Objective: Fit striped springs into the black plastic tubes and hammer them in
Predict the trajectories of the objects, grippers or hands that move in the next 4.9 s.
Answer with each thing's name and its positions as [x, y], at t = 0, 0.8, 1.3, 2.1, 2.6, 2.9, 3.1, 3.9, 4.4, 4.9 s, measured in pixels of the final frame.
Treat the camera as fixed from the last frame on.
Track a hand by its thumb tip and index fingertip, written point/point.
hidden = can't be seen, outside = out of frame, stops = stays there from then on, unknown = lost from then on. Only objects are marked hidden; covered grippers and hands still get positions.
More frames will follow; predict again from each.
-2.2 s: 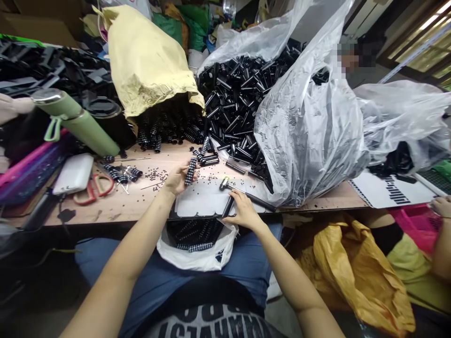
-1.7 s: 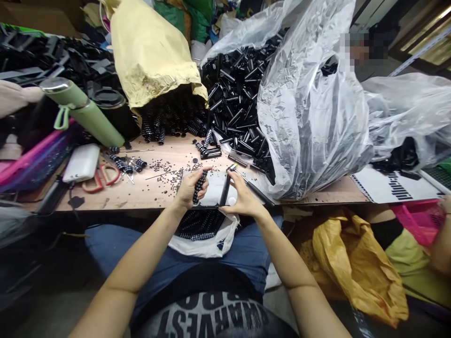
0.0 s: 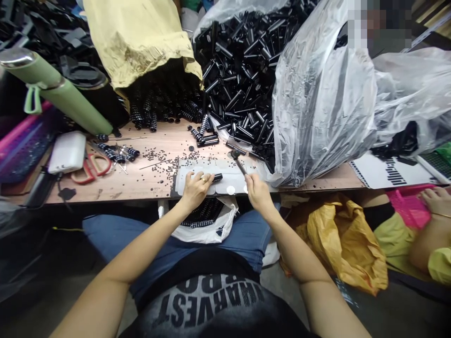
small hammer with black grip: [245, 172] [233, 174] [251, 175] stops
striped spring: [206, 178] [212, 188] hidden hidden hidden hidden hidden hidden hidden hidden
black plastic tube: [214, 177] [216, 187] hidden hidden hidden hidden hidden hidden hidden hidden
striped spring: [197, 135] [197, 135] [198, 134] [200, 156] [193, 164] [192, 167] [189, 167] [176, 164] [166, 160] [160, 163]
left hand: [206, 182]/[217, 176] [219, 187]/[221, 181] [199, 143]/[193, 135] [202, 142]/[200, 146] [196, 169]/[188, 158] [195, 174]/[197, 160] [188, 175]/[195, 161] [181, 169]/[180, 159] [174, 160]/[172, 150] [171, 161]/[171, 158]
right hand: [245, 177]/[244, 180] [234, 175]/[236, 180] [222, 149]/[224, 145] [204, 165]/[202, 164] [198, 170]/[199, 165] [198, 174]/[196, 169] [194, 173]/[189, 165] [179, 156]/[183, 159] [177, 144]/[172, 139] [177, 125]/[174, 125]

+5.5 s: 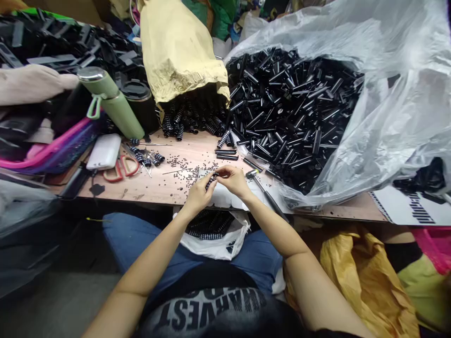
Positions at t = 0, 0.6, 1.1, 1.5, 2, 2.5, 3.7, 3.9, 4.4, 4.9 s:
small hammer with black grip: [266, 192] [266, 192] [266, 192] [266, 192] [266, 192] [266, 192] [264, 193] [267, 200] [234, 210] [261, 189]
striped spring: [211, 180] [199, 173] [187, 179] [205, 183] [202, 172] hidden [226, 193] [227, 193] hidden hidden
black plastic tube: [227, 158] [227, 158] [227, 158] [227, 158] [219, 157] [239, 176] [234, 193] [235, 193] hidden hidden
left hand: [215, 182]/[216, 172] [202, 174]/[201, 163] [183, 163]/[192, 162] [205, 168]/[210, 169] [216, 169]/[212, 169] unknown
right hand: [216, 177]/[214, 173] [206, 161]/[199, 159] [200, 137]/[195, 136] [219, 179]/[219, 176] [222, 167]/[221, 165] [230, 186]/[232, 167] [259, 194]/[262, 190] [266, 202]/[262, 205] [237, 210]/[238, 212] [260, 188]/[261, 192]

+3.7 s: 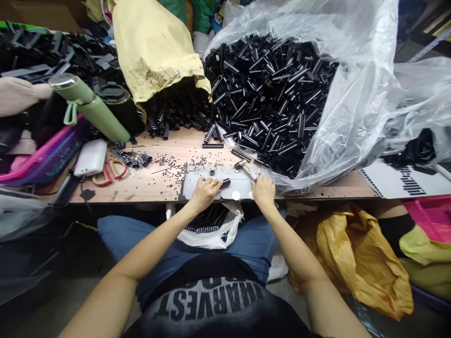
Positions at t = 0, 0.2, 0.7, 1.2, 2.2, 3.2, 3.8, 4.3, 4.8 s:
small hammer with black grip: [254, 181] [255, 187] [222, 199] [251, 178] [252, 183] [252, 183] [252, 183] [251, 181] [247, 193]
striped spring: [209, 134] [209, 134] [209, 134] [210, 134] hidden [212, 186] [219, 186] [215, 186] hidden
black plastic tube: [213, 146] [213, 146] [213, 146] [213, 146] [229, 193] [217, 184] [222, 185] [223, 184] hidden
left hand: [219, 188]/[226, 182] [215, 187]/[225, 183] [228, 196]/[229, 182] [209, 153]/[214, 153] [214, 134]/[211, 121] [217, 165]/[220, 167] [224, 185]/[225, 174] [219, 189]/[224, 182] [230, 197]/[228, 181]
right hand: [248, 183]/[252, 179] [254, 189]/[251, 193] [224, 199]/[226, 201] [248, 177]/[251, 180] [221, 201]/[233, 176] [211, 207]/[218, 162] [219, 195]/[223, 171] [251, 186]/[254, 188] [244, 202]/[243, 203]

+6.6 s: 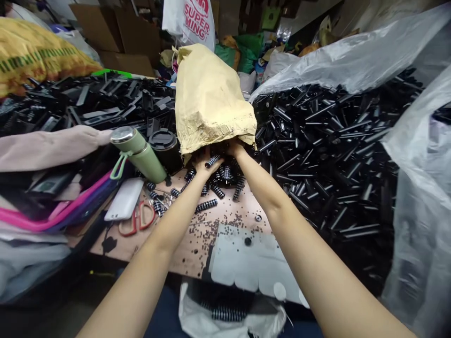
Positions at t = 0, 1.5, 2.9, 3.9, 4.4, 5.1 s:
striped spring: hidden hidden [255, 243] [259, 287] [261, 299] [255, 299]
black plastic tube: hidden hidden [271, 228] [289, 273] [280, 336] [261, 299]

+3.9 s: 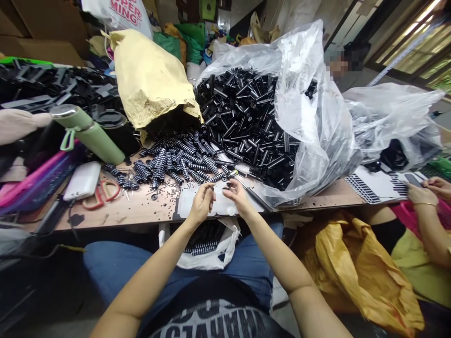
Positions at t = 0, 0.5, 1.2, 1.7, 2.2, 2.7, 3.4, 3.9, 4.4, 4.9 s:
small hammer with black grip: [254, 194] [254, 194] [254, 194] [254, 194] [249, 192] [247, 206] [227, 216] [251, 206] stops
striped spring: [210, 196] [213, 204] [211, 208] [215, 205] [215, 202] hidden hidden hidden hidden hidden
black plastic tube: [230, 186] [220, 208] [215, 207] [218, 204] [223, 199] [225, 199] hidden hidden hidden hidden
striped spring: hidden hidden hidden hidden hidden hidden [212, 179] [215, 177] [207, 182] [210, 196]
black plastic tube: hidden hidden hidden hidden hidden hidden hidden hidden [216, 181] [228, 203]
left hand: [215, 190]/[215, 186] [218, 186]/[221, 183] [217, 187]/[219, 195] [219, 196]/[221, 190] [215, 205]/[221, 198] [228, 214]/[225, 195] [225, 208]/[225, 196] [219, 177]/[221, 173] [219, 181]/[214, 185] [209, 200]/[209, 192]
right hand: [223, 191]/[227, 181] [212, 232]/[222, 183] [210, 224]/[213, 188] [211, 214]/[217, 187] [248, 194]/[251, 195] [250, 210]/[247, 218] [232, 215]/[234, 221] [245, 178]/[242, 181] [222, 183]/[220, 188] [220, 212]/[229, 192]

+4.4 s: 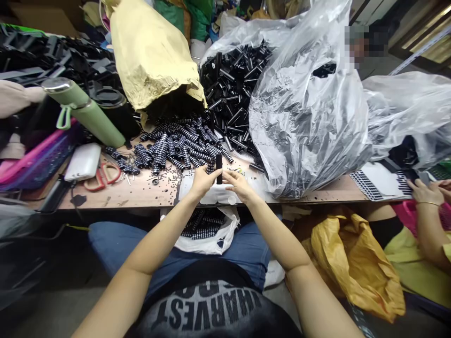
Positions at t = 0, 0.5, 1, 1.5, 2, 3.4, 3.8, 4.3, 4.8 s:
small hammer with black grip: [256, 196] [256, 196] [256, 196] [256, 196] [256, 196] [223, 203] [248, 183] [252, 186] [255, 188]
striped spring: [209, 170] [212, 184] [207, 179] [209, 185] [211, 192] hidden hidden hidden hidden
black plastic tube: [219, 169] [230, 192] [228, 193] [216, 189] [215, 189] hidden hidden hidden hidden
striped spring: hidden hidden hidden hidden hidden hidden hidden [205, 156] [203, 169]
black plastic tube: hidden hidden hidden hidden hidden hidden hidden [227, 148] [219, 176]
left hand: [222, 170]/[216, 174] [211, 188]/[211, 181] [213, 180]/[213, 173] [213, 170]/[216, 169] [216, 172]/[218, 176] [226, 198]/[228, 185] [210, 176]/[208, 171] [207, 158]/[204, 153] [210, 173]/[209, 168]
right hand: [225, 171]/[222, 177] [222, 200]/[232, 182] [221, 202]/[232, 178] [211, 206]/[217, 167] [209, 208]/[214, 170] [222, 203]/[224, 206] [247, 181]/[250, 184] [227, 158]/[227, 159] [214, 192]/[220, 161]

